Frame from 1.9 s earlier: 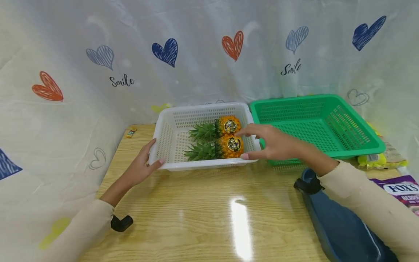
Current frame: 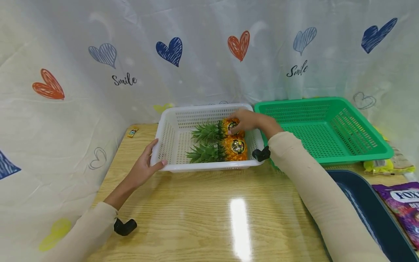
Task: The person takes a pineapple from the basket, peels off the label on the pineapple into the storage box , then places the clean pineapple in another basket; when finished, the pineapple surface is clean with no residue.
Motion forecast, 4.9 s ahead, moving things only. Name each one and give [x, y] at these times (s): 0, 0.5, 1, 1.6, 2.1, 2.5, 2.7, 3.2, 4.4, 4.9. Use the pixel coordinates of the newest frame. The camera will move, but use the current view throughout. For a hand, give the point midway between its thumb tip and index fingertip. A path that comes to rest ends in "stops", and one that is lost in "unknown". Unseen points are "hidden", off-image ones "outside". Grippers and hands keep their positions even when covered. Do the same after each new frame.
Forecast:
small orange pineapple with green crown: [223, 129] [223, 128] [222, 127] [222, 127] [221, 127] [221, 128] [221, 127] [222, 127] [222, 123] [226, 120]
round black and gold label: [232, 127] [231, 124] [231, 122] [230, 122] [229, 122] [229, 122] [230, 122] [230, 121] [232, 116] [239, 113]
right hand: [225, 127] [223, 125] [224, 124] [222, 124] [221, 126] [222, 126] [222, 125] [222, 125] [224, 120] [228, 117]

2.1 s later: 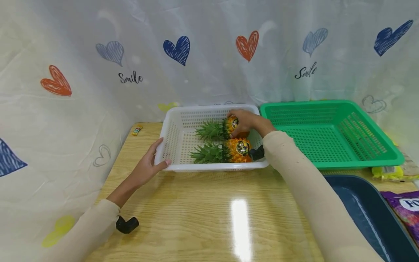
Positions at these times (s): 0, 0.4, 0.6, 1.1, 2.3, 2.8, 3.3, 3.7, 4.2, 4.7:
small orange pineapple with green crown: [227, 128] [227, 128] [227, 128] [227, 127] [228, 124] [232, 121] [236, 127] [236, 141] [240, 171] [239, 197]
round black and gold label: [235, 123] [235, 122] [236, 123] [237, 122] [239, 117] [245, 114] [253, 121] [256, 135] [263, 164] [263, 190]
right hand: [227, 127] [227, 126] [227, 126] [227, 126] [230, 120] [234, 118] [240, 124] [241, 138] [245, 167] [244, 193]

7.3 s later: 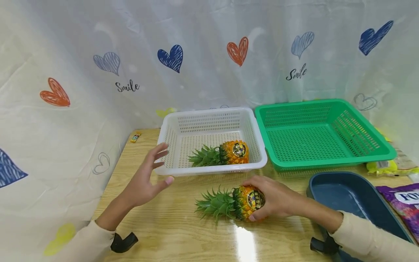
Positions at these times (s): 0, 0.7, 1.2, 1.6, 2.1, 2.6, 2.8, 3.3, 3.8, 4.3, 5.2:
left hand: [167, 161] [219, 193] [231, 204] [229, 204] stops
right hand: [245, 202] [245, 202] [243, 203] [242, 203] [243, 200] [247, 190] [245, 190] [243, 193] [243, 194] [244, 194] [249, 194]

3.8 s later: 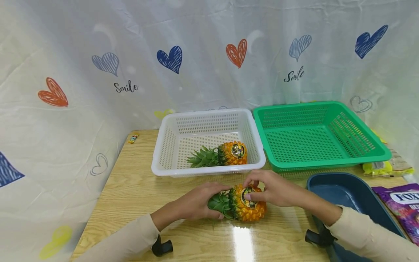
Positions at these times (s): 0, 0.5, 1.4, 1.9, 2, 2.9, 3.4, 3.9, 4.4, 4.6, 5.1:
round black and gold label: [249, 197] [249, 197] [248, 197] [248, 197] [248, 197] [254, 196] [262, 195] [268, 194] [279, 194] [283, 195] [292, 196]
right hand: [242, 194] [243, 194] [248, 195] [248, 196] [247, 196] [254, 195] [262, 193] [269, 191] [280, 192] [283, 192] [295, 192]

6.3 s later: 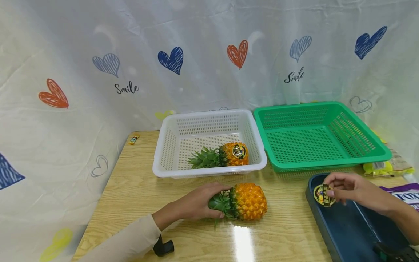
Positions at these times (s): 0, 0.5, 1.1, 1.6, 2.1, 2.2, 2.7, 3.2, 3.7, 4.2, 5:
right hand: [327, 189] [325, 189] [321, 193] [320, 191] [321, 190] [321, 190] [323, 189] [312, 190] [291, 187] [268, 189] [250, 191]

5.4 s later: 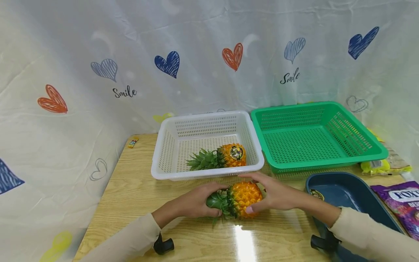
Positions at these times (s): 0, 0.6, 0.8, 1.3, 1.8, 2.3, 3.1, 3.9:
small orange pineapple with green crown: [232, 201] [232, 200] [232, 200] [232, 200] [232, 201] [234, 203] [253, 206] [273, 193]
left hand: [225, 200] [225, 199] [225, 199] [226, 199] [226, 200] [226, 203] [221, 197] [200, 175]
right hand: [242, 191] [235, 197] [235, 197] [236, 197] [238, 200] [241, 202] [260, 203] [281, 188]

